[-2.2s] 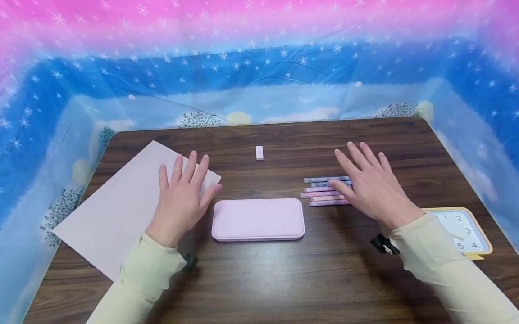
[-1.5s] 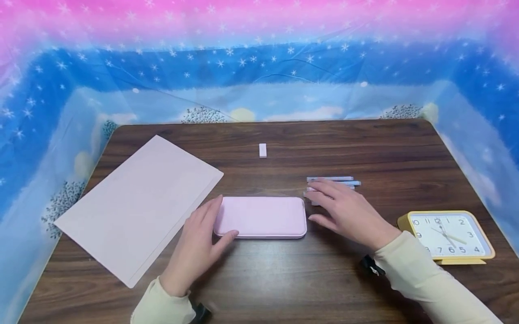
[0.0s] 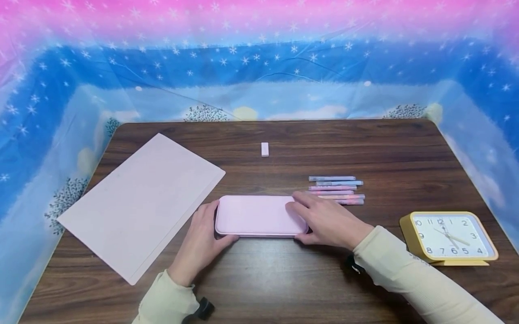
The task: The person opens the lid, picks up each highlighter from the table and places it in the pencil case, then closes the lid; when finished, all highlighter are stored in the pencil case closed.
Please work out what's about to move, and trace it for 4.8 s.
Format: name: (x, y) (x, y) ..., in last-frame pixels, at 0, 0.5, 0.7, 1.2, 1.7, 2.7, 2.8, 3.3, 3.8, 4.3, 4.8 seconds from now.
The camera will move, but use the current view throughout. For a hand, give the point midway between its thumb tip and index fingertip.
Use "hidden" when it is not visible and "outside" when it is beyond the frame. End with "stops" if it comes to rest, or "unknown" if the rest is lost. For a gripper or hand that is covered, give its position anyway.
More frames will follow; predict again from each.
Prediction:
pink pencil case: (261, 216) (262, 215) (262, 215) (262, 216) (263, 216) (263, 214) (263, 214) (263, 204) (263, 198) stops
right hand: (285, 218) (287, 222) (286, 223) (285, 220) (286, 219) (290, 200) (290, 195) (289, 170) (286, 161) (288, 161) (332, 161)

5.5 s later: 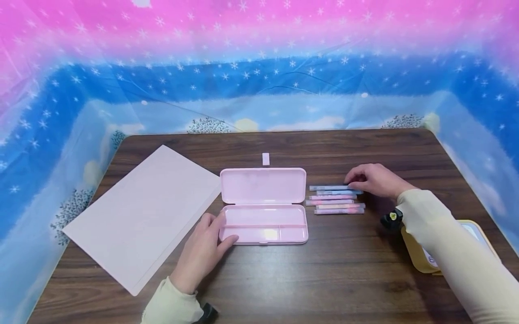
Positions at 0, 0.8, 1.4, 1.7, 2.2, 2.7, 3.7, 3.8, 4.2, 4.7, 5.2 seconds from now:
gray-blue highlighter: (332, 187) (332, 182) (319, 170) (293, 184) (270, 215) (269, 221) stops
right hand: (339, 183) (339, 180) (330, 170) (304, 182) (280, 211) (278, 218) (302, 196) (312, 189) (343, 179) (348, 187) (346, 189)

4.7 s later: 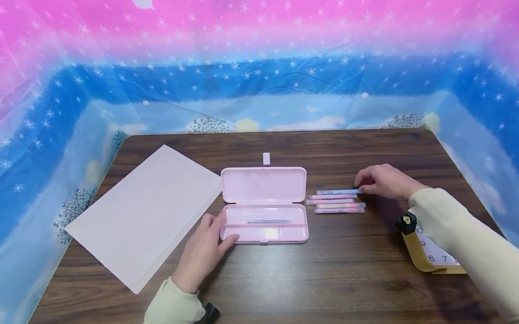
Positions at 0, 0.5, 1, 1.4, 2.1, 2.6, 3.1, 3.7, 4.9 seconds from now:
light blue highlighter: (339, 192) (338, 190) (342, 186) (329, 189) (276, 214) (273, 217) (272, 212) stops
right hand: (349, 186) (346, 189) (355, 185) (342, 189) (286, 211) (283, 215) (302, 202) (350, 200) (348, 210)

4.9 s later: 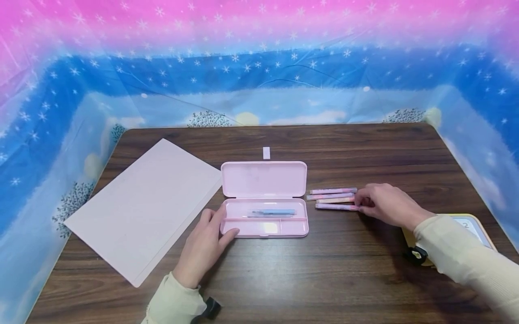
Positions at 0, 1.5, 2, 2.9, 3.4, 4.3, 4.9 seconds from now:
purple and pink highlighter: (338, 207) (266, 214) (266, 212) stops
right hand: (348, 206) (285, 208) (283, 210) (313, 192) (348, 190) (349, 199) (351, 202)

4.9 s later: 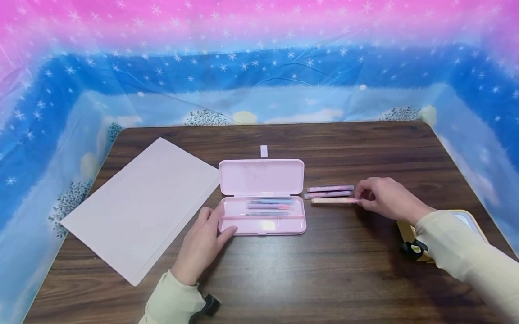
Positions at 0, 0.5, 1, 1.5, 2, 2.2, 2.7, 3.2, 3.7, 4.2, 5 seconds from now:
peach and pink highlighter: (336, 201) (330, 196) (319, 195) (285, 197) (264, 210) (258, 215) (251, 221) (248, 226) stops
right hand: (348, 200) (345, 197) (334, 198) (306, 198) (282, 207) (277, 213) (269, 218) (265, 221) (274, 210) (302, 191) (338, 191)

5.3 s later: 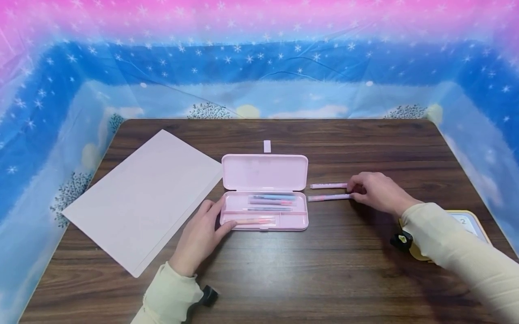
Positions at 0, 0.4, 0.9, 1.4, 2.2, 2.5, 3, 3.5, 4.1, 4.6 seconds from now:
pink and lavender highlighter: (331, 197) (331, 197) (334, 194) (326, 186) (280, 192) (273, 199) stops
right hand: (341, 193) (340, 196) (344, 193) (336, 186) (293, 190) (286, 197) (282, 203) (284, 202) (302, 189) (326, 183)

